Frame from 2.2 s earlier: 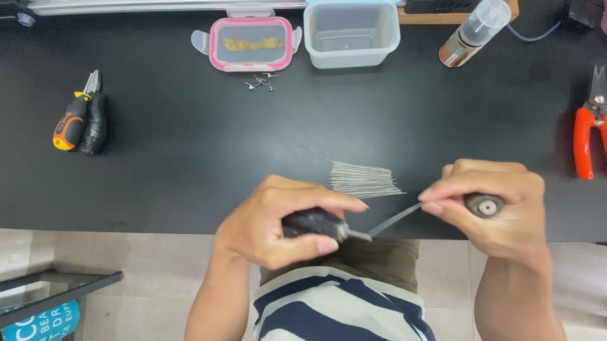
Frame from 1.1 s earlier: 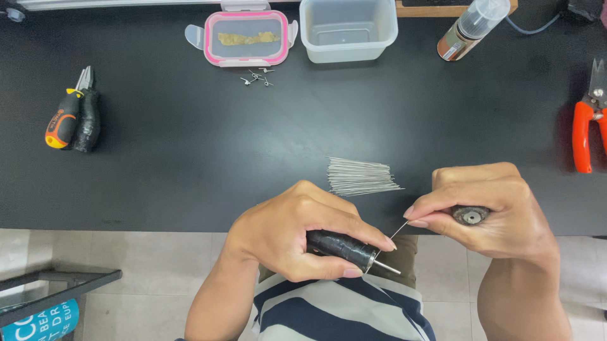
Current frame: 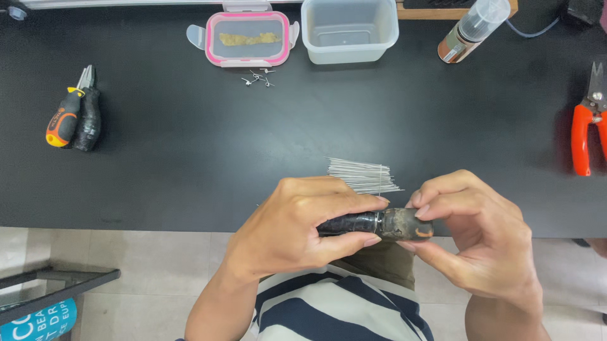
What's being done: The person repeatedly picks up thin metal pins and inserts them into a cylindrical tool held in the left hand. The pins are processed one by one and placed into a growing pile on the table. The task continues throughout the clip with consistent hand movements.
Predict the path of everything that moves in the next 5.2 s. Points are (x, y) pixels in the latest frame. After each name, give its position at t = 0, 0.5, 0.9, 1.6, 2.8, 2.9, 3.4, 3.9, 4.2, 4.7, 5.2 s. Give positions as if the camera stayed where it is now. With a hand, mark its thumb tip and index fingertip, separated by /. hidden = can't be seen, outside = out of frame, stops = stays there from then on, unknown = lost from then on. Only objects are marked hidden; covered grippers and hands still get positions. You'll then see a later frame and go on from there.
black-handled mandrel tool: (351, 224) (358, 229) (361, 227) (361, 219) (347, 223) (343, 223) (335, 213) (264, 145) (281, 174) (299, 196) (339, 247)
worn gray cylindrical winding tool: (407, 224) (410, 229) (407, 222) (400, 209) (398, 217) (425, 215) (426, 189) (423, 190) (421, 190) (459, 189) (460, 211)
thin metal pin: (381, 193) (383, 209) (388, 234) (379, 231) (369, 221) (368, 221) (359, 208) hidden hidden hidden hidden
thin metal pin: hidden hidden hidden hidden hidden hidden hidden hidden hidden (374, 189) (383, 246)
left hand: (375, 238)/(381, 203) (381, 251)/(380, 213) (375, 243)/(400, 176) (366, 228)/(376, 198) (364, 239)/(373, 161) (367, 252)/(372, 170) (354, 220)/(355, 204) (270, 154)/(282, 106) (298, 187)/(296, 118) (322, 210)/(335, 180) (358, 273)/(388, 229)
right hand: (398, 238)/(422, 218) (409, 256)/(421, 219) (415, 233)/(403, 215) (406, 245)/(402, 194) (396, 239)/(395, 201) (423, 236)/(427, 196) (391, 180)/(396, 175) (384, 188)/(390, 173) (383, 182)/(383, 178) (406, 182)/(408, 181) (406, 217)/(403, 219)

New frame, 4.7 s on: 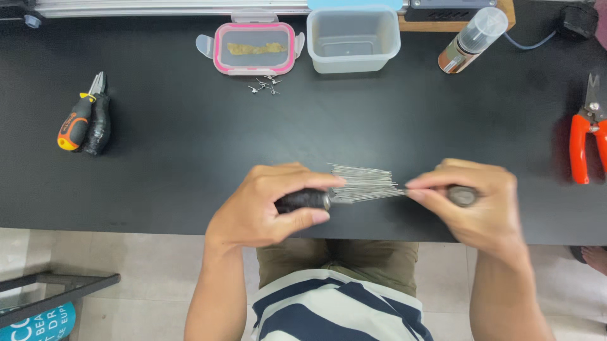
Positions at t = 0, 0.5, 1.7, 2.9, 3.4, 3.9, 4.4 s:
black-handled mandrel tool: (304, 200) (343, 249) (345, 252) (350, 225) (375, 241) (371, 230) (365, 228)
worn gray cylindrical winding tool: (461, 195) (462, 216) (458, 216) (410, 224) (417, 233) (409, 218) (404, 219)
thin metal pin: (377, 194) (386, 250) (386, 246) (377, 196) (400, 272) (387, 248) (383, 243)
left hand: (327, 214)/(340, 185) (362, 275)/(392, 233) (365, 276)/(388, 250) (378, 240)/(379, 208) (384, 249)/(403, 212) (375, 238)/(385, 208) (369, 239)/(390, 188)
right hand: (408, 187)/(411, 187) (409, 222)/(406, 223) (403, 223)/(405, 223) (403, 242)/(425, 218) (448, 214)/(446, 249) (442, 238)/(392, 190) (406, 229)/(404, 208)

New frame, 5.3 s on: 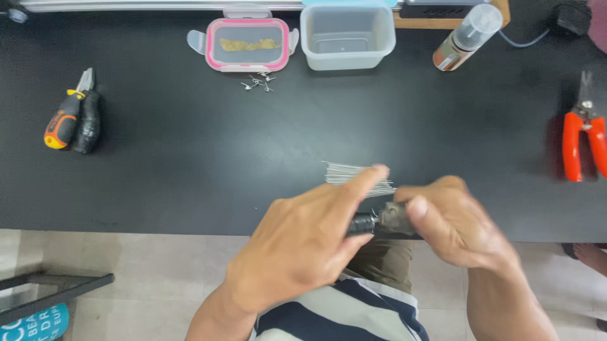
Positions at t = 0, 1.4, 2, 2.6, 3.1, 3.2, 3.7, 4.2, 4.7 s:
black-handled mandrel tool: (357, 224) (247, 146) (297, 187) (337, 244) (341, 246) (341, 242) (343, 217) (348, 219) (361, 228)
worn gray cylindrical winding tool: (399, 217) (418, 192) (437, 189) (461, 208) (460, 207) (454, 198) (419, 218) (404, 219) (410, 225)
thin metal pin: hidden hidden (365, 182) (382, 242) (385, 239) (386, 224) (377, 187) (373, 191) (385, 246)
left hand: (365, 238)/(377, 171) (254, 154)/(244, 91) (323, 200)/(329, 168) (358, 270)/(387, 231) (361, 272)/(383, 245) (362, 261)/(384, 237) (372, 233)/(378, 200) (374, 233)/(375, 201) (381, 244)/(388, 201)
right hand: (411, 205)/(429, 226) (378, 194)/(383, 169) (394, 178)/(394, 179) (404, 214)/(406, 215) (403, 213)/(404, 213) (410, 226)/(419, 178) (406, 238)/(427, 210) (394, 232)/(414, 210) (420, 219)/(415, 221)

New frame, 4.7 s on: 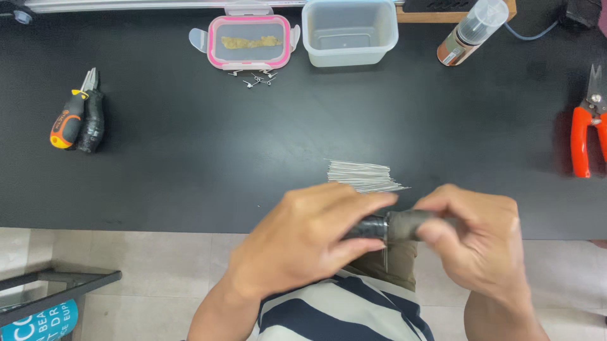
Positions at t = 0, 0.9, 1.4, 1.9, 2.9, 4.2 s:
black-handled mandrel tool: (362, 228) (362, 222) (363, 222) (361, 225) (323, 205) (304, 195)
worn gray cylindrical winding tool: (412, 225) (402, 210) (403, 214) (402, 216) (425, 186) (462, 185)
thin metal pin: (386, 246) (375, 219) (379, 230) (376, 226) (348, 201) (290, 78)
left hand: (382, 244)/(389, 201) (368, 230)/(381, 201) (367, 232)/(380, 202) (367, 234)/(380, 197) (339, 213)/(346, 193) (329, 209)/(339, 176)
right hand: (422, 220)/(418, 222) (435, 185)/(389, 197) (393, 234)/(393, 204) (398, 226)/(388, 206) (391, 176)/(397, 177) (407, 177)/(411, 177)

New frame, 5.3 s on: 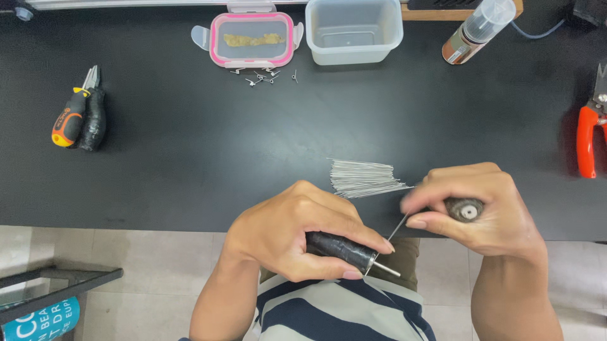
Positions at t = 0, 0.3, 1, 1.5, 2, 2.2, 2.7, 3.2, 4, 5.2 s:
black-handled mandrel tool: (343, 250) (347, 220) (355, 223) (358, 227) (377, 231) (372, 227) (366, 225) (367, 225) (341, 219) (267, 163)
worn gray cylindrical winding tool: (465, 208) (422, 218) (416, 221) (413, 228) (419, 226) (412, 219) (407, 217) (405, 214) (425, 210) (427, 193)
thin metal pin: (387, 242) (384, 187) (384, 189) (382, 211) (399, 234) (385, 243) (384, 240) (378, 220) (365, 217) hidden
left hand: (363, 275)/(385, 250) (379, 246)/(382, 201) (381, 233)/(383, 201) (384, 243)/(383, 207) (387, 243)/(406, 165) (376, 236)/(390, 205) (371, 234)/(389, 197) (370, 239)/(395, 185) (365, 243)/(371, 170) (281, 173)/(272, 105)
right hand: (408, 222)/(409, 212) (434, 224)/(433, 211) (405, 234)/(432, 212) (403, 245)/(428, 215) (418, 248)/(414, 211) (447, 226)/(393, 185) (402, 234)/(402, 203) (427, 190)/(400, 223) (415, 231)/(428, 192) (387, 190)/(387, 178)

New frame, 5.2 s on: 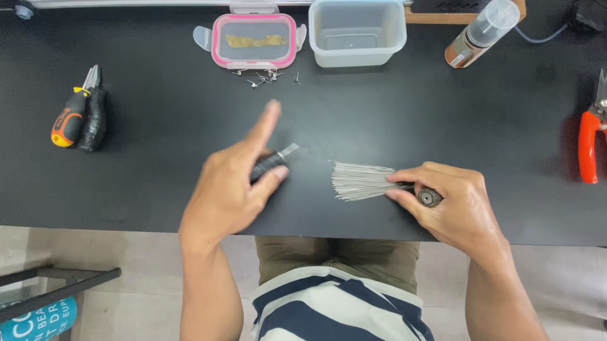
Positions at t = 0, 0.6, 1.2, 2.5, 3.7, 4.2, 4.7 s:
black-handled mandrel tool: (268, 164) (307, 192) (340, 241) (347, 218) (377, 235) (373, 228) (376, 223)
worn gray cylindrical winding tool: (429, 196) (459, 192) (463, 215) (424, 221) (416, 227) (413, 222) (412, 214)
thin metal pin: hidden (379, 186) (384, 244) (383, 186) (403, 254) (392, 250) (389, 214)
left hand: (282, 174)/(274, 105) (332, 203)/(341, 176) (360, 267)/(388, 230) (376, 235)/(381, 200) (384, 244)/(392, 210) (377, 237)/(391, 204) (380, 232)/(409, 178)
right hand: (389, 192)/(389, 180) (408, 182)/(410, 182) (407, 218)/(407, 218) (412, 240)/(433, 212) (446, 217)/(402, 212) (409, 242)/(411, 211) (427, 202)/(437, 227)

